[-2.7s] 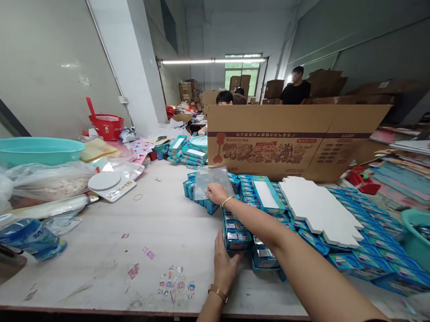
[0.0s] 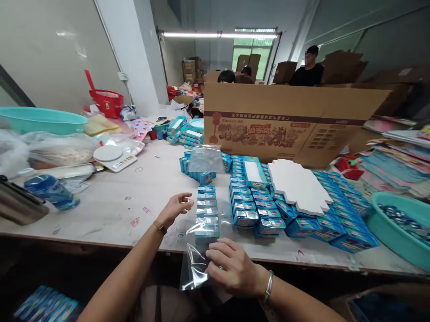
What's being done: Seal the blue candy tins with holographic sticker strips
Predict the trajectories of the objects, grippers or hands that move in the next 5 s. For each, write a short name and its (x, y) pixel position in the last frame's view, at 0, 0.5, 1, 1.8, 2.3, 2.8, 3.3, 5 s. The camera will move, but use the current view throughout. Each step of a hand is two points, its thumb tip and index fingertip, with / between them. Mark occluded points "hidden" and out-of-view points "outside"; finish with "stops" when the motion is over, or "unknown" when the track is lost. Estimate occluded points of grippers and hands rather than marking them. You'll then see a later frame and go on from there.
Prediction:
clear plastic bag: (204, 250) (184, 222) (168, 211) (181, 217) (229, 296) (177, 263) (156, 305) outside
clear plastic bag: hidden (179, 226) (161, 218) (155, 221) stops
left hand: (197, 200)/(194, 195) (186, 198)/(185, 197) (154, 180)/(152, 183) (176, 183)/(181, 175) (186, 206)/(183, 211) (132, 225)/(131, 235) (59, 283)/(64, 299) (199, 258)/(211, 259)
right hand: (208, 269)/(209, 274) (208, 210)/(207, 196) (184, 177)/(184, 180) (194, 177)/(195, 181) (205, 194)/(210, 201) (247, 282)/(208, 280) (202, 279)/(203, 318) (228, 261)/(227, 266)

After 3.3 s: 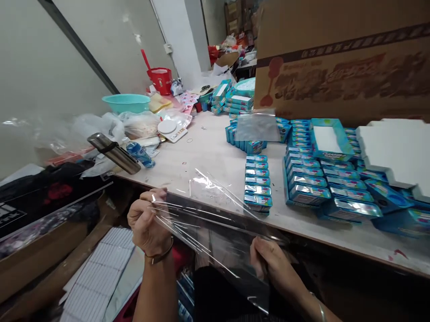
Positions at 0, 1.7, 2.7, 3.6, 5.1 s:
blue display tray of candy tins: (257, 182) (257, 182) (259, 201) (242, 163) (242, 167)
clear plastic bag: (215, 243) (270, 300) (265, 189) (247, 125) (253, 156)
left hand: (152, 207)/(156, 217) (250, 220)/(261, 224) (244, 191)/(242, 198) (226, 145)/(226, 144) (222, 152)/(222, 164)
right hand: (253, 238)/(253, 268) (284, 231)/(280, 235) (279, 197)/(280, 207) (251, 144)/(256, 148) (243, 145)/(244, 147)

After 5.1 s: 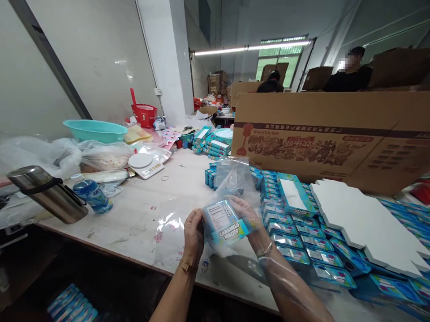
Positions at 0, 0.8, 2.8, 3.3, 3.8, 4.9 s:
blue display tray of candy tins: (224, 225) (218, 220) (234, 258) (237, 289) (236, 286) (113, 216)
clear plastic bag: (235, 215) (220, 193) (238, 276) (240, 311) (240, 300) (114, 221)
left hand: (203, 209)/(202, 221) (205, 202)/(208, 207) (210, 227)/(212, 220) (214, 221)/(220, 236) (197, 253)/(191, 243) (94, 227)/(104, 221)
right hand: (225, 202)/(225, 202) (221, 202)/(226, 206) (242, 225)/(231, 220) (235, 227)/(231, 232) (235, 225)/(235, 234) (137, 181)/(136, 189)

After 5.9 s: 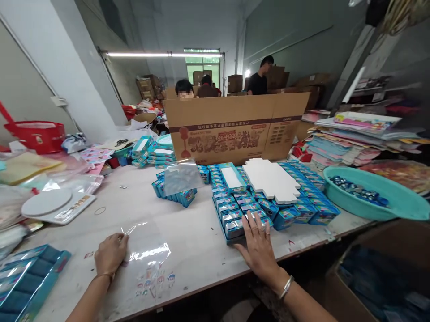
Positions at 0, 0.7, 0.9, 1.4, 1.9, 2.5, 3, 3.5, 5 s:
blue display tray of candy tins: (230, 217) (229, 216) (225, 218) (221, 222) (212, 234) stops
clear plastic bag: (146, 252) (104, 260) (118, 251) (141, 307) outside outside (186, 306) outside (239, 315)
left hand: (124, 234)/(123, 237) (100, 243)/(98, 252) (107, 248)/(105, 258) (113, 304)/(121, 276) outside outside outside/(143, 316) (182, 299)/(176, 293) (210, 261)/(209, 270)
right hand: (235, 239)/(238, 218) (232, 249)/(245, 233) (222, 244)/(242, 227) (214, 245)/(235, 230) outside/(190, 318) outside (225, 320)/(228, 307) (271, 255)/(241, 257) (231, 249)/(231, 254)

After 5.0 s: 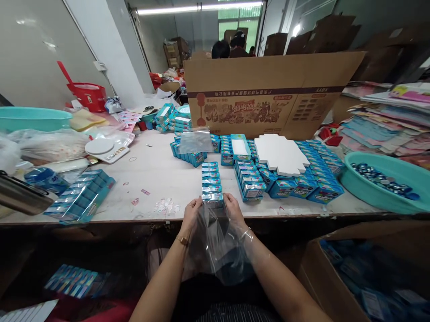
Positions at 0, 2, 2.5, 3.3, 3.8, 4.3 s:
blue display tray of candy tins: (212, 184) (202, 173) (205, 195) (189, 204) (121, 193) (110, 200)
clear plastic bag: (222, 243) (198, 155) (205, 204) (187, 211) (117, 197) (107, 204)
left hand: (204, 198)/(203, 207) (187, 177)/(186, 177) (192, 182)/(190, 174) (182, 180)/(185, 176) (116, 170)/(124, 165) (115, 169)/(115, 172)
right hand: (222, 195)/(223, 202) (208, 170)/(207, 173) unknown

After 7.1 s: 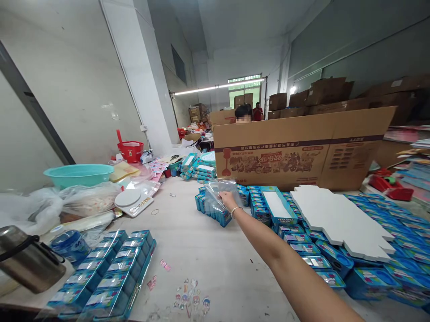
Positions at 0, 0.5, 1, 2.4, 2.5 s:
blue display tray of candy tins: (310, 254) (310, 254) (310, 254) (248, 257) (255, 263)
clear plastic bag: (220, 195) (220, 197) (220, 199) (182, 283) (186, 307)

